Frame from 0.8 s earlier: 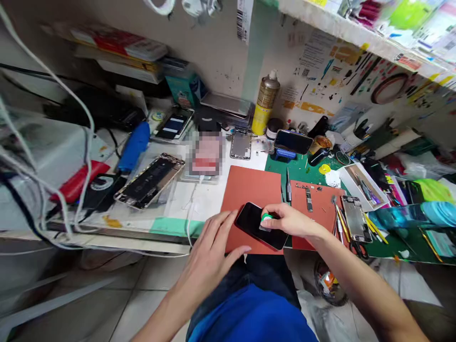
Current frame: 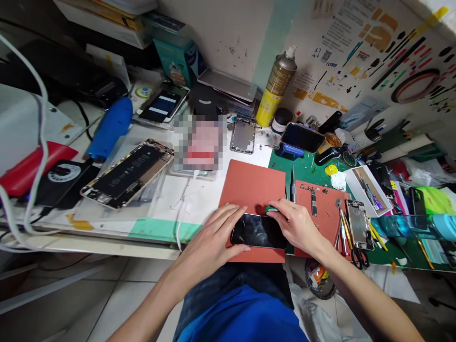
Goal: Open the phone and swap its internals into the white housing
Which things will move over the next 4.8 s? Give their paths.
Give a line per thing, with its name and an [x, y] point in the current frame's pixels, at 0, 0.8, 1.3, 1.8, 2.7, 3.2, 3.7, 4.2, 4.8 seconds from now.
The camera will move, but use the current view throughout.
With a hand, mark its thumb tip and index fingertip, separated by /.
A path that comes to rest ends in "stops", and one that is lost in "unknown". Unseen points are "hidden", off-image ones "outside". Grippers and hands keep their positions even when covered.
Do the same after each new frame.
green-handled pry blade: [271, 210] [271, 212] [269, 213] [270, 209] [256, 209] stops
small black dropper bottle: [327, 156] [327, 156] [327, 156] [327, 156] [327, 156] [335, 156] [285, 213] [280, 214] [280, 214]
left hand: [246, 244]/[249, 208] [247, 243]/[248, 208] [247, 243]/[248, 208] [242, 243]/[245, 209] [242, 240]/[239, 222] [245, 238]/[240, 218] stops
right hand: [271, 210]/[262, 208] [273, 213]/[264, 211] [273, 214]/[262, 211] [281, 217]/[265, 205] [291, 195]/[287, 189] [326, 153]/[338, 151] [287, 220]/[279, 204] [285, 220]/[275, 207] [285, 220]/[275, 208]

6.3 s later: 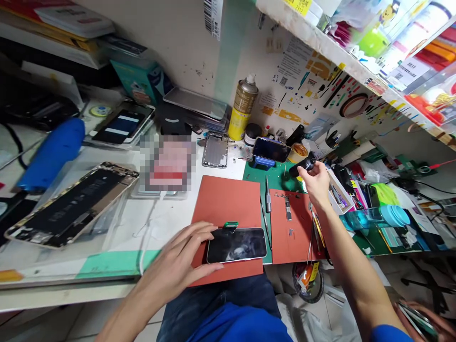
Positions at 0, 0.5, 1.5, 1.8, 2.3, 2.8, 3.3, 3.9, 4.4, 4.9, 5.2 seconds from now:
black-screen smartphone: [237, 245] [234, 246] [228, 247] stops
green-handled pry blade: [230, 226] [230, 226] [214, 227] [237, 227] [255, 226] [246, 227] [220, 229] [222, 223] [223, 220] [222, 226] [229, 221]
small black dropper bottle: [307, 164] [297, 167] stops
left hand: [219, 264]/[213, 241] [219, 264]/[215, 240] [217, 263]/[213, 235] [217, 263]/[215, 232] stops
right hand: [299, 167]/[308, 164] [273, 206]/[271, 202] [230, 229]/[218, 227] [249, 229]/[234, 231] [266, 227]/[252, 229] [254, 228]/[243, 231] [232, 229]/[218, 229] [225, 224]/[217, 225] [227, 222]/[224, 230] [233, 228]/[222, 226] [231, 223]/[224, 225]

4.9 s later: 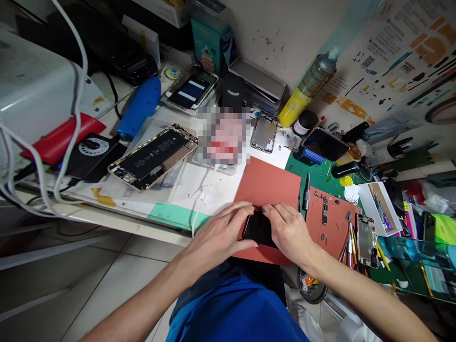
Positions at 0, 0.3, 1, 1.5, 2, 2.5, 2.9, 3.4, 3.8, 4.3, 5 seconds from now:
green-handled pry blade: [263, 209] [268, 205] [271, 213] [271, 211] [277, 211] [282, 217] [283, 214] [282, 214] [288, 214] [287, 219] [260, 204]
right hand: [271, 213]/[261, 208] [269, 208]/[262, 208] [279, 216]/[268, 212] [277, 212]/[267, 211] [279, 209]/[271, 211] [292, 221]/[278, 214] [288, 215]/[278, 212] [289, 216]/[279, 214] [292, 215]/[283, 214] [296, 220]/[284, 216] [262, 207]/[254, 202]

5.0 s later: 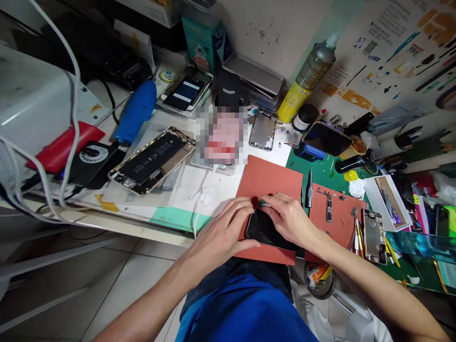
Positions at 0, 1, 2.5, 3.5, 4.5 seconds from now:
black-screen smartphone: [271, 231] [274, 234] [291, 226] [308, 234] [312, 234]
green-handled pry blade: [261, 203] [265, 205] [324, 233] [340, 242] [346, 245]
left hand: [257, 241]/[258, 213] [256, 237]/[261, 212] [294, 227]/[292, 218] [309, 233]/[316, 226] [311, 234]/[320, 224]
right hand: [263, 206]/[255, 201] [265, 210]/[256, 203] [324, 235]/[315, 235] [362, 246]/[338, 252] [365, 250]/[344, 254]

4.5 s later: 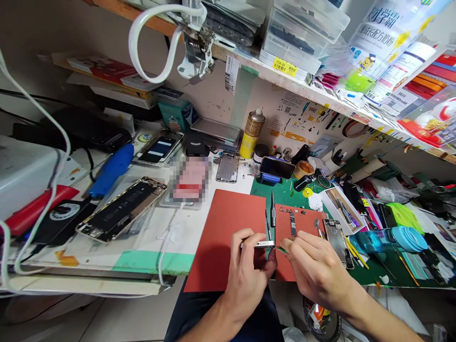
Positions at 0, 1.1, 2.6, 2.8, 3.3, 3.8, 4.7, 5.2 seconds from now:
black-screen smartphone: [261, 247] [268, 247] [275, 247] stops
green-handled pry blade: [281, 249] [285, 249] [293, 250] [296, 249] [295, 250] [289, 246] stops
left hand: [263, 248]/[265, 237] [267, 248]/[272, 237] [277, 248]/[272, 227] [277, 246]/[273, 228] [279, 247]/[277, 230] [279, 250]/[277, 230] [283, 251]/[279, 230] [284, 251]/[280, 228]
right hand: [294, 249]/[281, 257] [298, 250]/[285, 257] [309, 253]/[301, 266] [310, 252]/[302, 266] [309, 252]/[299, 265] [308, 253]/[300, 265] [307, 255]/[301, 269] [306, 255]/[300, 269]

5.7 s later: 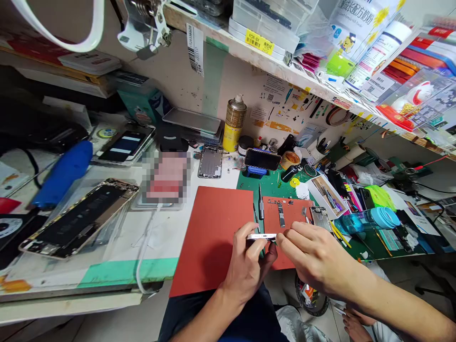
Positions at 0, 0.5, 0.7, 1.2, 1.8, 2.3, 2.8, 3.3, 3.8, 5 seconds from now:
black-screen smartphone: [261, 239] [262, 238] [262, 239] [261, 240] [259, 240] [258, 240] [259, 241] [261, 240] [227, 234] [219, 244]
green-handled pry blade: [278, 238] [281, 238] [278, 238] [272, 239] [269, 238] [270, 238] [280, 231] [291, 225] [264, 253] [241, 206]
left hand: [265, 244]/[268, 239] [265, 242]/[268, 239] [267, 241]/[268, 239] [267, 241]/[268, 240] [268, 242]/[267, 239] [267, 243]/[255, 224] [270, 245]/[255, 223] [266, 241]/[250, 217] [228, 221]/[212, 211] [239, 271]/[220, 211]
right hand: [292, 245]/[280, 251] [297, 238]/[290, 256] [293, 239]/[289, 258] [287, 244]/[283, 255] [287, 241]/[279, 251] [285, 239]/[276, 252] [280, 244]/[277, 251] [299, 228]/[288, 231] [260, 255]/[256, 261] [239, 206]/[240, 205]

